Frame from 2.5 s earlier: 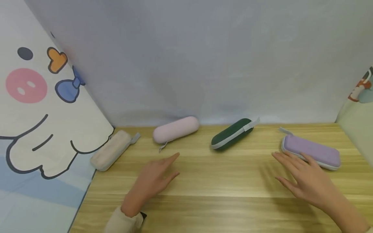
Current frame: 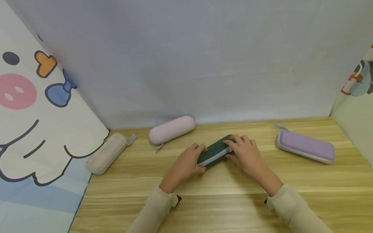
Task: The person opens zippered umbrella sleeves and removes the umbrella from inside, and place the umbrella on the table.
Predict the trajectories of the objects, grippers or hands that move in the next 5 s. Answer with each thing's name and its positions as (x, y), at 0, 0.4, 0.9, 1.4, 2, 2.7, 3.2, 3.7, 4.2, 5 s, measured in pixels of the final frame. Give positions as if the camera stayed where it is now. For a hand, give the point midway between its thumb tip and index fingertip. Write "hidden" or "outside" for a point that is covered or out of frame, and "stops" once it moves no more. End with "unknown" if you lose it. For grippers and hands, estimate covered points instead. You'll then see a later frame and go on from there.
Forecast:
dark green zippered umbrella case: (216, 152) (211, 161) (211, 165) (212, 166) (213, 166) (213, 169) (212, 173) (213, 176) (213, 178) (212, 183)
left hand: (203, 157) (198, 166) (197, 172) (198, 173) (198, 174) (196, 176) (195, 178) (196, 181) (195, 183) (187, 172)
right hand: (221, 147) (217, 156) (230, 155) (232, 162) (232, 162) (236, 164) (238, 164) (237, 164) (233, 162) (231, 174)

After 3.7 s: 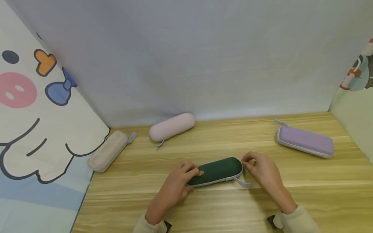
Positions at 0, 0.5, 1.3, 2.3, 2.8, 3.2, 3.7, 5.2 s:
dark green zippered umbrella case: (214, 172) (214, 174) (213, 178) (205, 182) (199, 180) stops
left hand: (197, 177) (197, 179) (188, 169) (187, 161) (192, 161) (196, 165) (197, 165) (201, 171)
right hand: (237, 160) (233, 158) (231, 170) (220, 191) (210, 195) (207, 198) (205, 189) (208, 171)

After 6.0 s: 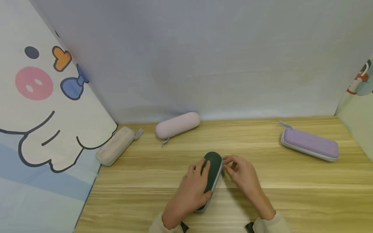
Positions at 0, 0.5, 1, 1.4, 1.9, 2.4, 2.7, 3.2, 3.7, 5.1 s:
right hand: (219, 163) (224, 163) (226, 161) (227, 161) (228, 163) (232, 170) (233, 174) (234, 176) (234, 176) (232, 168)

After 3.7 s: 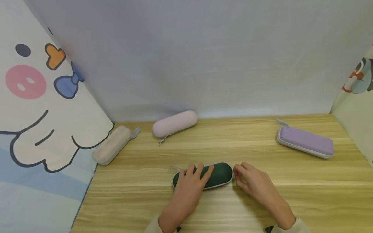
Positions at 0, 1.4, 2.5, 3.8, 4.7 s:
dark green zippered umbrella case: (203, 177) (203, 178) (204, 183) (204, 187) (203, 187)
left hand: (204, 173) (210, 172) (211, 179) (204, 185) (202, 186)
right hand: (231, 174) (229, 166) (223, 169) (213, 172) (202, 167)

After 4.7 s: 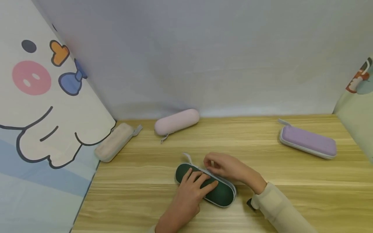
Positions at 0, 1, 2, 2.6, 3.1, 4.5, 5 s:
dark green zippered umbrella case: (205, 185) (206, 184) (207, 178) (209, 176) stops
left hand: (203, 184) (207, 182) (210, 173) (205, 170) (203, 174) (207, 174) (203, 175)
right hand: (204, 165) (202, 164) (216, 179) (219, 170) (221, 160) (223, 152) (221, 153)

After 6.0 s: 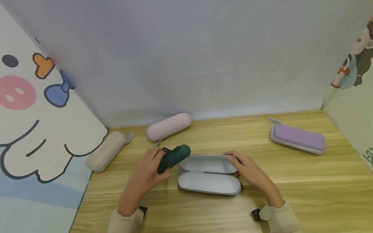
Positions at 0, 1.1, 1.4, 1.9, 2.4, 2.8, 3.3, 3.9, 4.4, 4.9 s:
dark green zippered umbrella case: (209, 175) (212, 178) (214, 173) (220, 152) (226, 135) (227, 133) stops
dark green folded umbrella: (171, 160) (174, 153) (173, 154) (171, 151) stops
beige zippered umbrella case: (107, 151) (107, 151) (107, 151) (106, 152) (105, 152) (107, 153) (113, 163) (128, 166) (154, 170) (181, 177)
left hand: (167, 158) (174, 150) (163, 144) (121, 142) (112, 148) (112, 150) (113, 159) (124, 167) (148, 172) (173, 179)
right hand: (220, 154) (223, 156) (225, 151) (235, 135) (241, 129) (241, 130) (243, 130) (248, 133) (236, 147) (213, 165)

